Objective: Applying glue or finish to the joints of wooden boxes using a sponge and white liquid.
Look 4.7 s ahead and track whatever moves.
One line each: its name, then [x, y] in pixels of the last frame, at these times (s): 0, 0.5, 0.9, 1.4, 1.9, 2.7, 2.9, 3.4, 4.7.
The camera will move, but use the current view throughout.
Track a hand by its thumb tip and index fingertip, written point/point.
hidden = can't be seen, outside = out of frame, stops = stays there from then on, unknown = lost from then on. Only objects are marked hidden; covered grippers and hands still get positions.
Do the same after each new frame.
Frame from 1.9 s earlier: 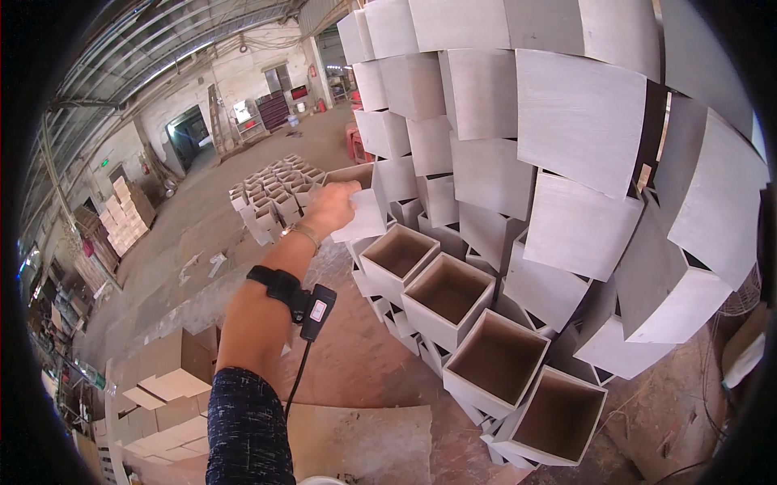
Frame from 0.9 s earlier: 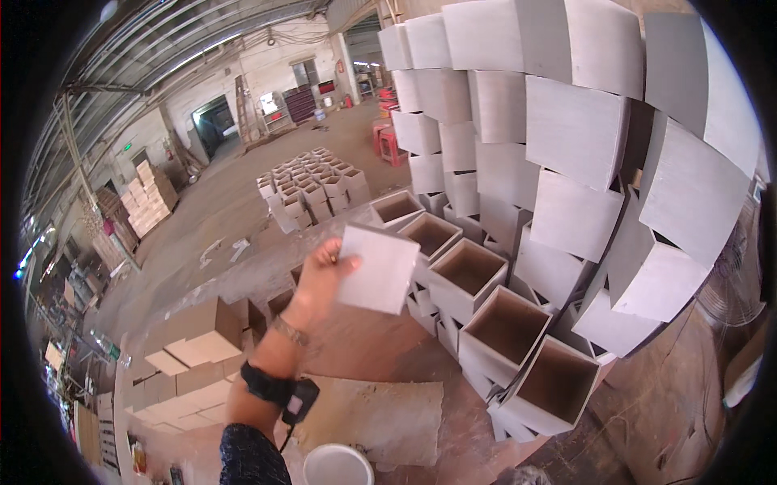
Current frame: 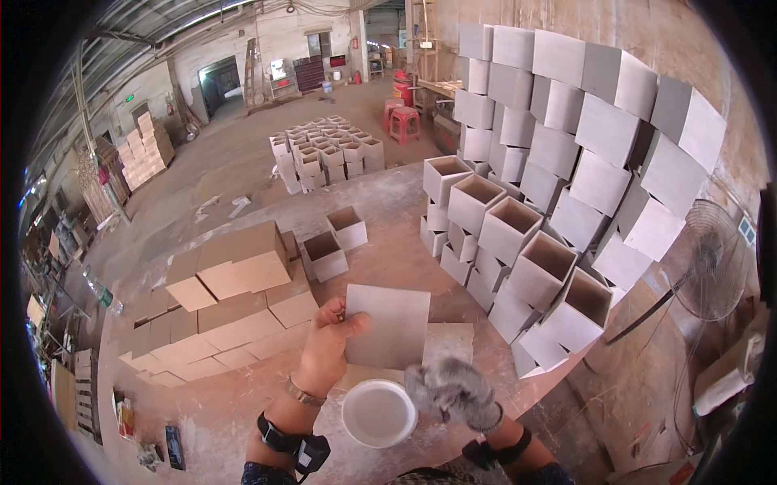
white-coated open wooden box: [387, 326] [386, 303] [412, 232] [424, 151] [435, 156] [447, 151] [441, 150] [441, 150] hidden
gray and pink cloth sponge: [427, 388] [497, 413] hidden hidden hidden hidden hidden [500, 408] [424, 384]
left hand: [367, 318]/[366, 304] [363, 290]/[365, 274] [409, 208]/[409, 201] [449, 146]/[444, 137] [455, 152]/[454, 144] [457, 138]/[453, 119] [451, 187]/[447, 170] [402, 432]/[406, 427] [193, 479]/[203, 481]
right hand: [439, 390]/[436, 379] [513, 405]/[501, 395] [543, 402]/[538, 394] [556, 370]/[550, 369] [552, 360]/[547, 361] [549, 363]/[545, 367] [549, 367]/[546, 372] [505, 397]/[503, 398] [280, 418]/[284, 426]

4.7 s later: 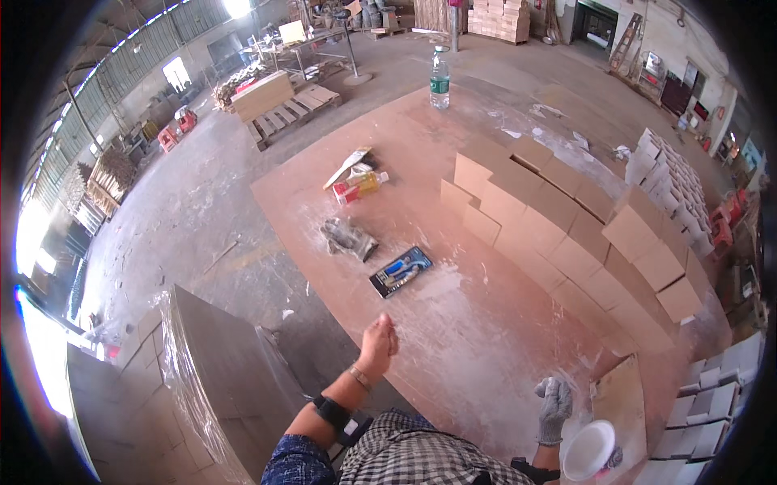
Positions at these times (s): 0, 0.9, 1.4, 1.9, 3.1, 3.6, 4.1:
left hand: [382, 313]/[391, 327] [323, 224]/[322, 218] [478, 420]/[481, 412] [513, 459]/[522, 451] [530, 394]/[546, 379] [567, 347]/[570, 336] [577, 337]/[603, 337]
right hand: [554, 381]/[545, 387] [508, 407]/[508, 406] [487, 424]/[487, 419] [512, 444]/[513, 441] [497, 408]/[501, 403] [513, 397]/[518, 396] [512, 401]/[516, 403]

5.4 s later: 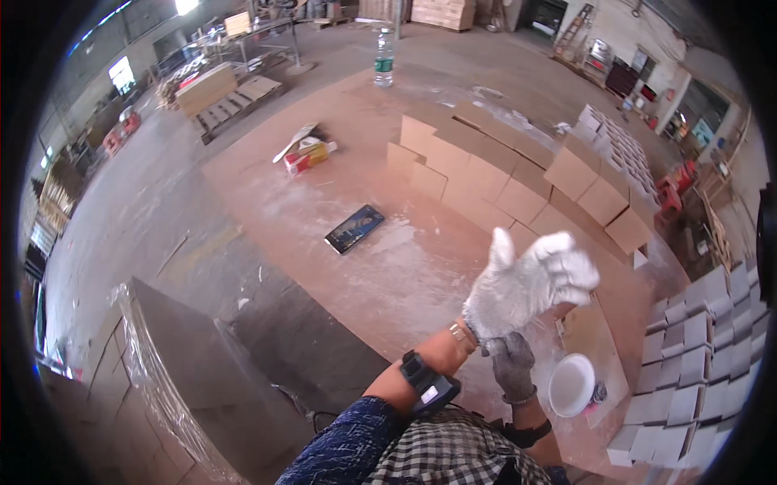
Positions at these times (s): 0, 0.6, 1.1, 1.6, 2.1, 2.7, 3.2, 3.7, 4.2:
left hand: [501, 233]/[568, 242] [527, 240]/[567, 278] [552, 257]/[597, 289] [508, 253]/[515, 248] [524, 282]/[519, 285] [505, 277]/[529, 301] [522, 287]/[550, 314] [556, 257]/[556, 264] [604, 217]/[602, 204]
right hand: [490, 343]/[490, 348] [479, 356]/[480, 361] [481, 362]/[484, 364] [493, 332]/[493, 334] [481, 342]/[485, 343] [464, 361]/[468, 363] [472, 359]/[476, 359] [565, 415]/[564, 415] [577, 421]/[599, 422]

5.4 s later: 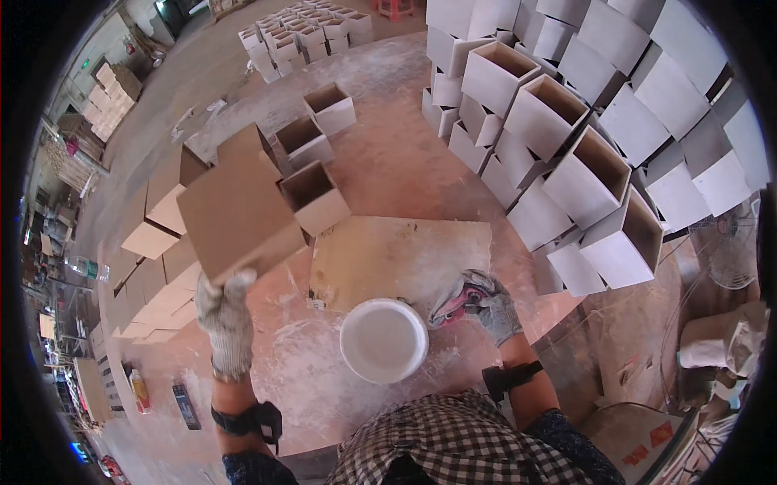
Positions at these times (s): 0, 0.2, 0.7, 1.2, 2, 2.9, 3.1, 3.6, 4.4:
brown wooden box: [240, 221] [244, 292] [284, 364] [270, 378] [270, 378] [270, 378] [270, 378] [270, 378] hidden
gray and pink cloth sponge: [456, 301] [463, 299] [446, 294] [441, 314] [251, 419] [239, 460] [248, 457] [237, 472] [234, 474]
left hand: [235, 271]/[231, 269] [252, 344]/[243, 341] [297, 394]/[289, 388] [262, 417]/[248, 408] [260, 427]/[264, 398] [272, 446]/[260, 425] [287, 438]/[276, 431] [279, 463]/[256, 424] [288, 458]/[258, 423]
right hand: [481, 295]/[476, 276] [482, 298]/[477, 277] [459, 276]/[476, 256] [475, 297]/[470, 265] [335, 388]/[320, 352] [278, 454]/[268, 406] [277, 451]/[270, 410] [267, 455]/[261, 430] [266, 463]/[257, 422]

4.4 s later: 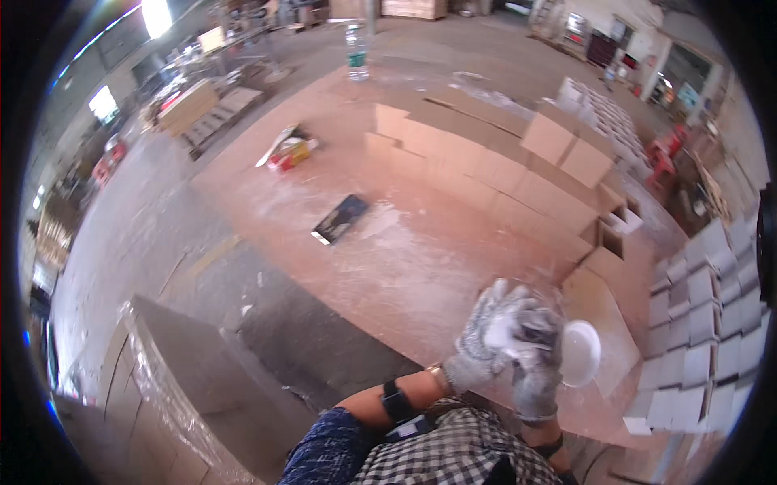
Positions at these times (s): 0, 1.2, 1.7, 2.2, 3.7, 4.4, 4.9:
brown wooden box: hidden [502, 305] [517, 344] [525, 345] [508, 358] [517, 361] [514, 361]
gray and pink cloth sponge: [516, 325] [553, 392] [588, 367] [584, 358] [525, 361] [540, 349] [535, 350]
left hand: [532, 356]/[537, 311] [485, 328]/[487, 313] [487, 351]/[487, 344] [487, 338]/[487, 334] [477, 345]/[480, 347] [485, 345]/[487, 344] [488, 342]/[490, 343]
right hand: [532, 342]/[538, 310] [552, 390]/[563, 383] [584, 362]/[588, 365] [583, 358]/[589, 355] [518, 370]/[527, 359] [535, 349]/[548, 349] [528, 364]/[532, 351]

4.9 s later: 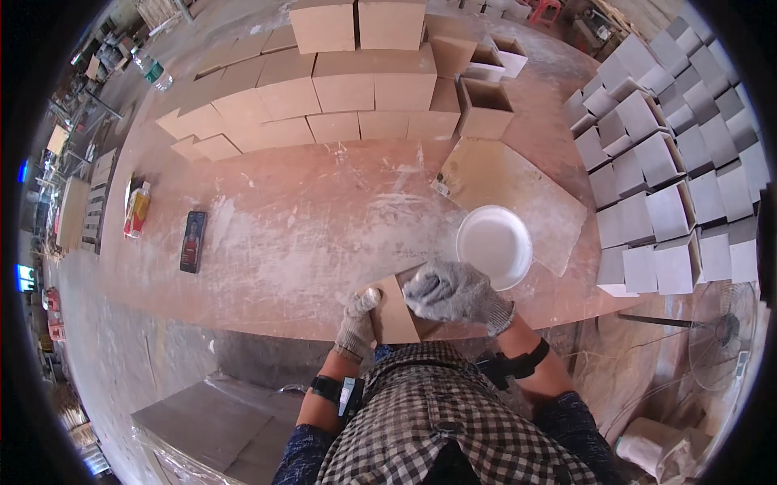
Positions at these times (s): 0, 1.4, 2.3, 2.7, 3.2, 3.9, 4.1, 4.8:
gray and pink cloth sponge: [422, 287] [415, 330] [437, 302] [408, 315] [443, 278] [431, 280] [397, 308] [416, 333]
left hand: [373, 292]/[385, 283] [366, 293]/[379, 284] [371, 289]/[385, 281] [373, 286]/[386, 280] [370, 292]/[385, 286] [360, 278]/[387, 283] stops
right hand: [419, 309]/[420, 289] [417, 340]/[417, 323] [432, 318]/[433, 307] [411, 331]/[409, 315] [436, 279]/[445, 261] [428, 279]/[440, 262] [391, 314]/[398, 296] [422, 343]/[416, 333]

